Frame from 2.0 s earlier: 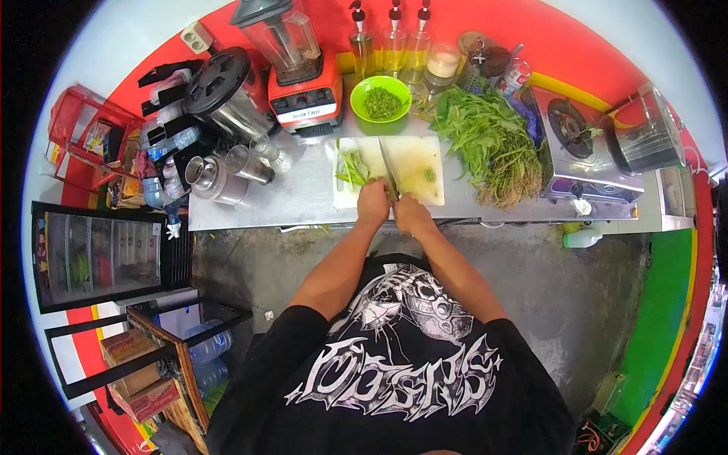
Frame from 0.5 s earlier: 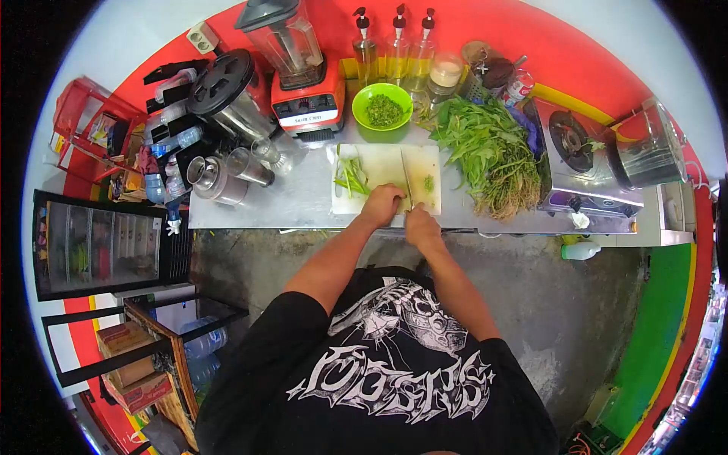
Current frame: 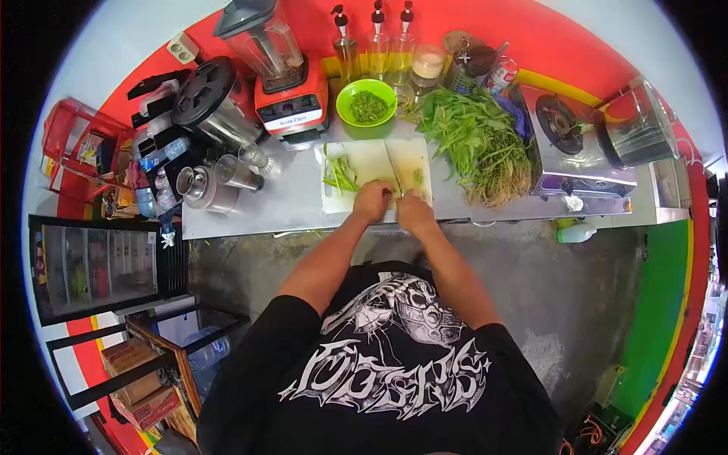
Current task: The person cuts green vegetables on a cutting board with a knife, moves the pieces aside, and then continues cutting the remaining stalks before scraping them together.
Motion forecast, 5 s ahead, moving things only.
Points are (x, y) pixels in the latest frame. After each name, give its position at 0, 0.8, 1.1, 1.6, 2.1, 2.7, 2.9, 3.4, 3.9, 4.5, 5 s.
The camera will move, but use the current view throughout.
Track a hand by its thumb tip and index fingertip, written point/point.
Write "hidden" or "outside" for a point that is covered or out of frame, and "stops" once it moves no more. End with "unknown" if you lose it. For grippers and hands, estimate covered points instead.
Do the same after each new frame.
left hand: (388, 191)/(392, 189) (388, 192)/(390, 188) (388, 191)/(391, 186) (386, 192)/(389, 188) (386, 189)/(389, 187) (386, 192)/(387, 188) (388, 193)/(388, 189) (384, 190)/(388, 189) (384, 189)/(386, 187) (328, 185)/(330, 180) (336, 187)/(330, 185)
right hand: (399, 200)/(410, 198) (400, 203)/(410, 200) (399, 204)/(409, 201) (399, 201)/(406, 197) (395, 203)/(407, 200) (395, 200)/(406, 198) (400, 207)/(407, 203) (397, 205)/(406, 200) (395, 206)/(405, 199) (400, 210)/(411, 206) (411, 211)/(420, 204)

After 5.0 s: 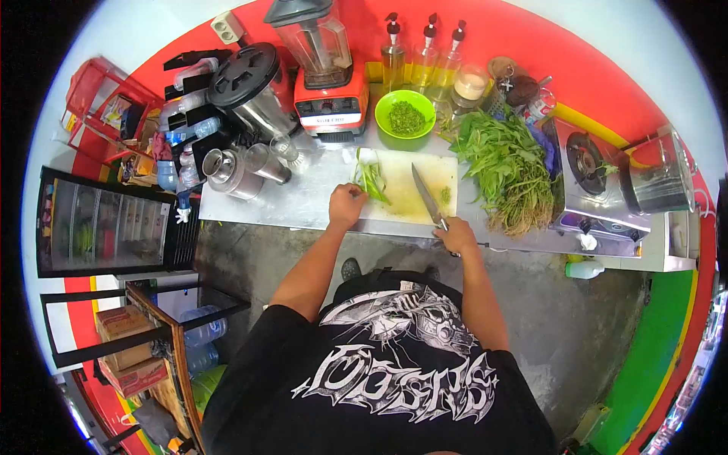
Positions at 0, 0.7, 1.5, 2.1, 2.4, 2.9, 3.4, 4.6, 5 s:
kitchen knife: (428, 197) (441, 196) (442, 201) (437, 196) (436, 198) (428, 192) (426, 192) (422, 187) (420, 187)
thin green vegetable stalk: hidden (355, 192) (334, 190) (402, 195) (411, 198) (408, 198) (405, 193) (408, 199) (407, 200)
left hand: (364, 193)/(359, 190) (356, 200)/(353, 199) (325, 196)/(326, 194) (396, 196)/(397, 191) (400, 201)/(406, 192) (391, 217)/(401, 199) (392, 198)/(396, 187) (393, 203)/(402, 200) (393, 204)/(401, 201)
right hand: (434, 228)/(443, 222) (459, 222)/(465, 219) (454, 235)/(461, 231) (444, 226)/(452, 221) (445, 227)/(451, 223) (431, 225)/(439, 223) (429, 230)/(435, 226) (426, 227)/(433, 218) (423, 226)/(430, 218)

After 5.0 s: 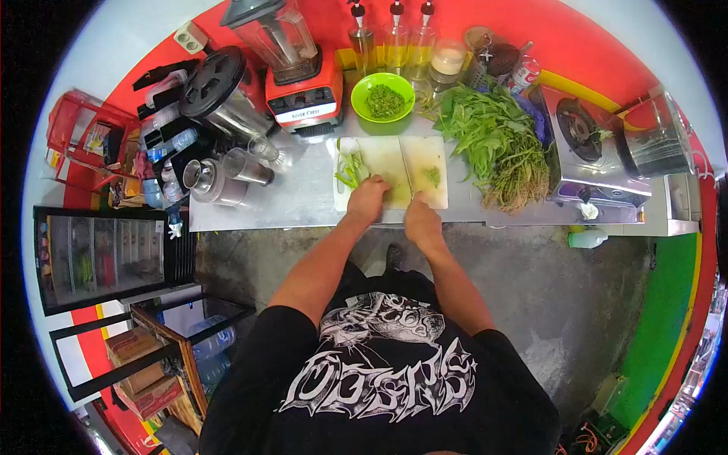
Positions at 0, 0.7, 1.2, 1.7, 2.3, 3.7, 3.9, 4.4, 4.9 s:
left hand: (379, 191)/(388, 188) (380, 193)/(389, 189) (377, 200)/(387, 189) (377, 198)/(386, 191) (378, 203)/(387, 191) (377, 203)/(387, 190) (376, 202)/(386, 192) (384, 208)/(391, 193) (390, 204)/(400, 185)
right hand: (414, 211)/(420, 202) (408, 211)/(415, 201) (405, 202)/(411, 198) (401, 206)/(411, 203) (398, 200)/(410, 197) (401, 203)/(407, 195) (398, 210)/(405, 198) (415, 202)/(425, 200) (410, 201)/(416, 204)

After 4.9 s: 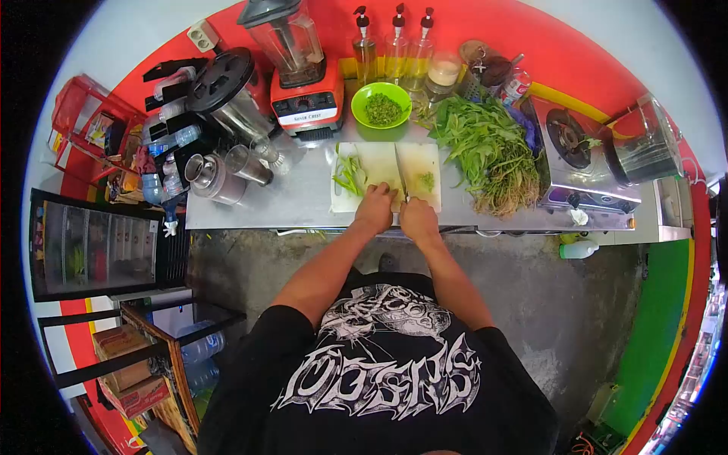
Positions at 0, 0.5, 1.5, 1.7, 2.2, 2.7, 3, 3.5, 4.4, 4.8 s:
left hand: (385, 207)/(395, 188) (385, 210)/(393, 190) (381, 208)/(388, 199) (378, 209)/(384, 202) (375, 211)/(385, 197) (375, 211)/(386, 196) (376, 209)/(386, 198) (378, 213)/(386, 198) (375, 210)/(383, 199) (373, 215)/(380, 210)

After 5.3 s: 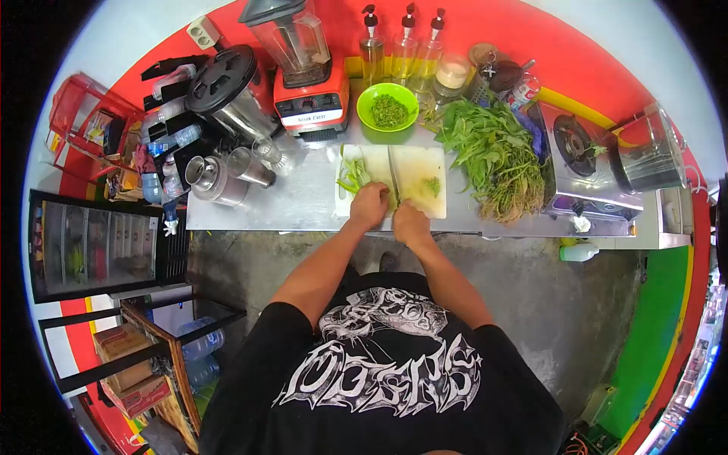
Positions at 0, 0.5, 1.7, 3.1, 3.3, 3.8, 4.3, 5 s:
kitchen knife: (394, 177) (392, 178) (390, 177) (391, 179) (391, 183) (394, 179) (390, 183) (415, 192)
left hand: (385, 194)/(387, 189) (388, 193)/(389, 190) (386, 194)/(386, 191) (387, 194)/(385, 192) (386, 194)/(385, 191) (384, 195)/(388, 190) (352, 194)/(355, 190) (348, 203)/(350, 195)
right hand: (400, 216)/(406, 208) (399, 216)/(405, 210) (399, 214)/(405, 207) (398, 215)/(403, 210) (396, 221)/(400, 218) (398, 214)/(402, 209) (392, 212)/(400, 209) (426, 216)/(433, 215)

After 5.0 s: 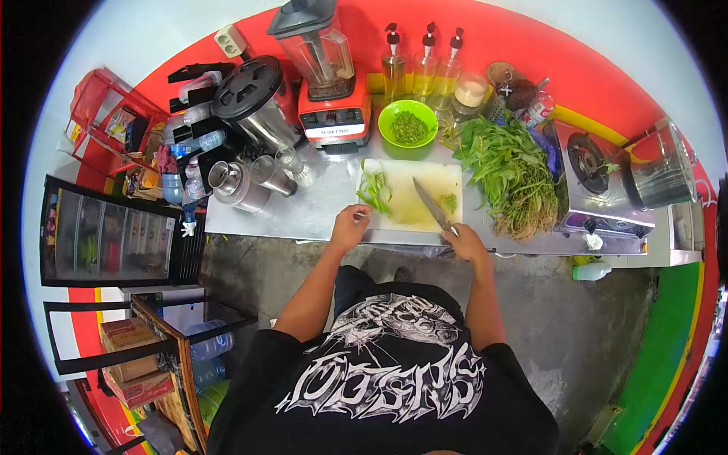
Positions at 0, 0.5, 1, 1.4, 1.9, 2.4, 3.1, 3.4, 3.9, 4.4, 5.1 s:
kitchen knife: (432, 207) (445, 195) (441, 190) (441, 185) (436, 193) (436, 207) (445, 198) (441, 197) (431, 201) (424, 196) (421, 198)
leafy green vegetable stalk: (373, 201) (380, 204) (383, 200) (413, 202) (415, 202) (407, 209) (413, 209) (412, 207) (417, 213) stops
left hand: (367, 215)/(369, 208) (377, 213)/(377, 201) (374, 185)/(377, 183) (403, 194)/(407, 191) (373, 197)/(371, 190) (396, 216)/(398, 212) (403, 225)/(420, 201) (410, 210)/(415, 203) stops
right hand: (443, 231)/(449, 230) (458, 219)/(461, 225) (454, 211)/(457, 216) (452, 206)/(455, 212) (450, 215)/(454, 217) (447, 235)/(450, 234) (450, 225)/(455, 226) (446, 224)/(452, 225) (437, 229)/(446, 230) (431, 228)/(435, 226) (423, 234)/(430, 232)

